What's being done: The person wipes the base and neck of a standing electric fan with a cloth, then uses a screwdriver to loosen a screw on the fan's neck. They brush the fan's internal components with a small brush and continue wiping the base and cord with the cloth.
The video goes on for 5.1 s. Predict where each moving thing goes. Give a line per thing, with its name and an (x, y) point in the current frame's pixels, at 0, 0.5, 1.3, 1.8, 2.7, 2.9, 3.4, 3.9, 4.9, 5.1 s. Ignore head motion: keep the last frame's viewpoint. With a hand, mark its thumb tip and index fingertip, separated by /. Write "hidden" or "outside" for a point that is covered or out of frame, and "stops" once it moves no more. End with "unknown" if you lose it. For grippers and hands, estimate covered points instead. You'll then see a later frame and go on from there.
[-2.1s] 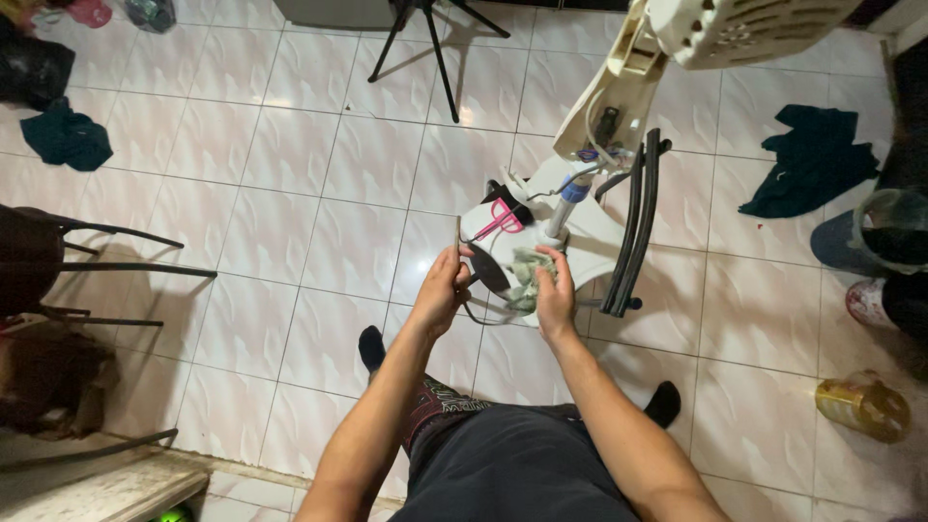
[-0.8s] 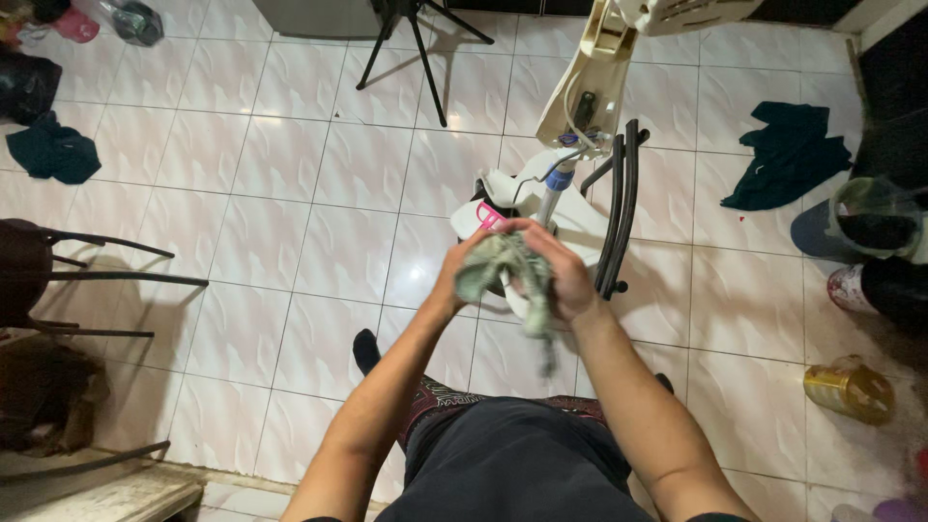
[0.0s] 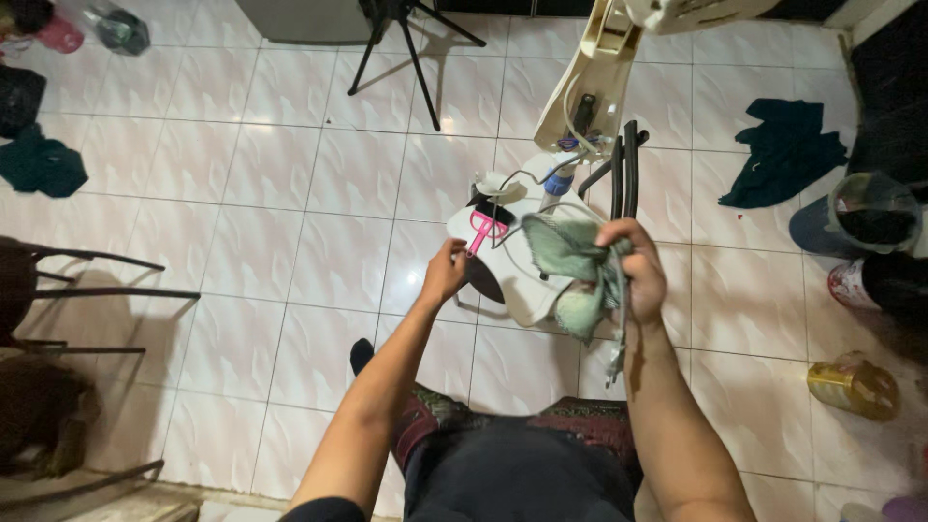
green cleaning cloth: (574, 267) (626, 288) (580, 274) (481, 220) (495, 235) (574, 214) (509, 194) (564, 188) (472, 117) (454, 146)
grey power cord with plug: (558, 207) (591, 239) (532, 253) (459, 239) (479, 220) (494, 244) (533, 273) (516, 259) (221, 117) (299, 120)
small pink brush: (487, 225) (489, 213) (513, 232) (510, 242) (500, 282) stops
cream plastic fan neck cover: (497, 187) (497, 187) (497, 187) (497, 187) (497, 187) (497, 187) (497, 187) (497, 187) (497, 187) (458, 260)
left hand: (468, 253)/(466, 241) (479, 236)/(476, 227) (497, 247)/(499, 236) (438, 280)/(411, 256) (433, 224)/(442, 213) (454, 221)/(468, 209) (522, 213)/(523, 193) (491, 224)/(495, 199) outside (93, 210)/(93, 211)
right hand: (623, 263)/(605, 242) (669, 289)/(659, 269) (613, 262)/(594, 240) (488, 217)/(487, 207) (516, 231)/(508, 203) (588, 223)/(588, 196) (523, 194)/(516, 174) (590, 184)/(565, 173) (482, 114)/(481, 106) (467, 146)/(465, 145)

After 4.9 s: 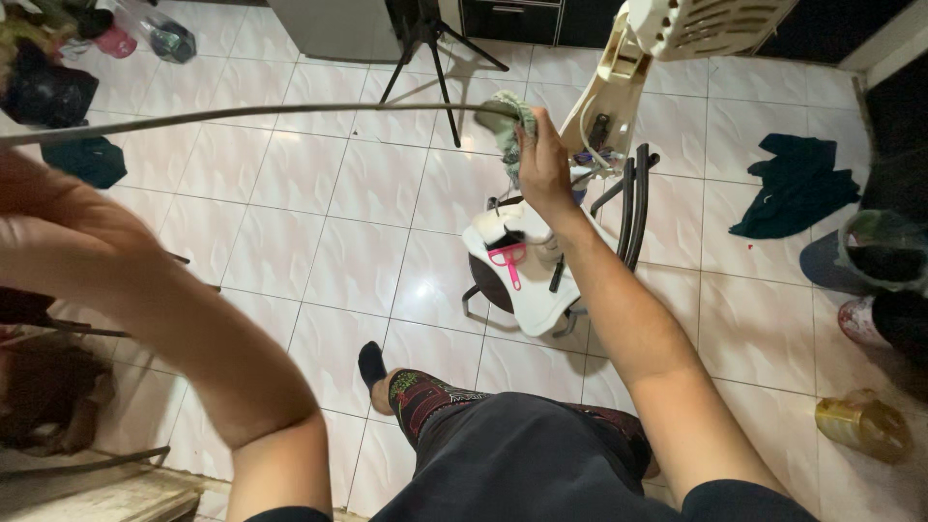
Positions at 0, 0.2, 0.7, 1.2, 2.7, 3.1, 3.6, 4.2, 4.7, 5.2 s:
green cleaning cloth: (506, 128) (489, 152) (427, 195) (472, 228) (494, 193) (417, 220) (623, 215) (431, 297) (441, 252) (435, 243)
grey power cord with plug: (290, 109) (350, 120) (428, 269) (292, 214) (367, 190) (357, 215) (351, 213) (352, 228) (383, 230) (436, 288)
cream plastic fan neck cover: (500, 226) (480, 259) (497, 303) (496, 292) (565, 181) (578, 191) (564, 188) (416, 251) (424, 276) (362, 243)
left hand: (22, 110)/outside (158, 189)/(156, 191) (397, 204)/(398, 206) (125, 232)/(159, 239) (311, 198)/(325, 234) (303, 210)/(317, 246) (270, 219)/(282, 254) (320, 233)/(341, 235) (422, 282)/(386, 223) (407, 262)/(372, 209)
right hand: (516, 125)/(516, 118) (501, 152)/(499, 151) (429, 197)/(433, 195) (482, 213)/(480, 214) (498, 187)/(490, 185) (430, 217)/(421, 205) (624, 218)/(632, 206) (418, 282)/(420, 269) (412, 208)/(411, 220) (446, 208)/(428, 214)

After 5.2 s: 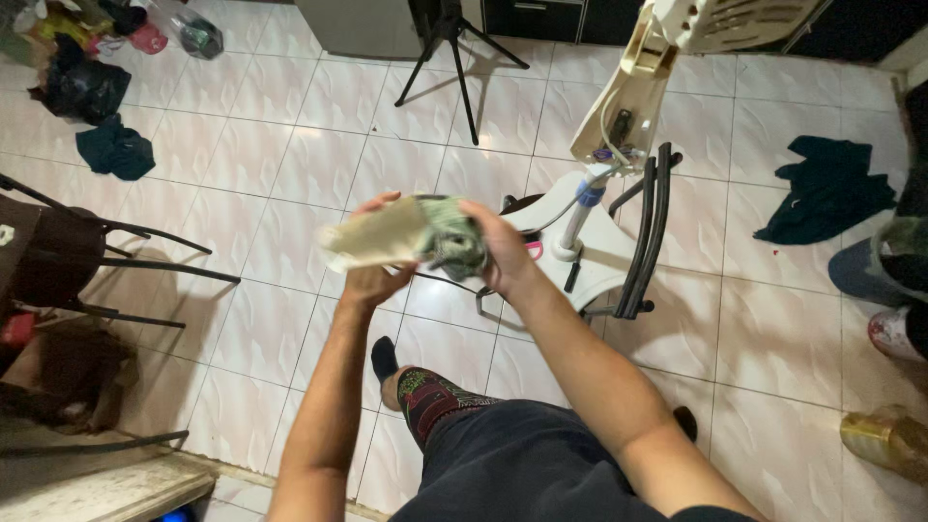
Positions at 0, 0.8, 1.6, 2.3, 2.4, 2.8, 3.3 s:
green cleaning cloth: (452, 239) (496, 209) (568, 204) (475, 237) (578, 197) (492, 237) (504, 227)
grey power cord with plug: (452, 284) (445, 276) (474, 241) (438, 300) (474, 258) (464, 267) (467, 268)
cream plastic fan neck cover: (380, 236) (407, 198) (398, 241) (410, 242) (398, 251) (407, 248) (413, 245)
left hand: (424, 257)/(391, 203) (371, 187)/(413, 168) (374, 227)/(402, 231) (382, 233)/(405, 224) (373, 240)/(397, 229) (384, 236)/(403, 226) (389, 233)/(411, 221)
right hand: (464, 204)/(446, 209) (527, 214)/(502, 210) (563, 197)/(551, 196) (502, 222)/(494, 222) (567, 187)/(555, 191) (509, 222)/(498, 227) (525, 220)/(517, 220)

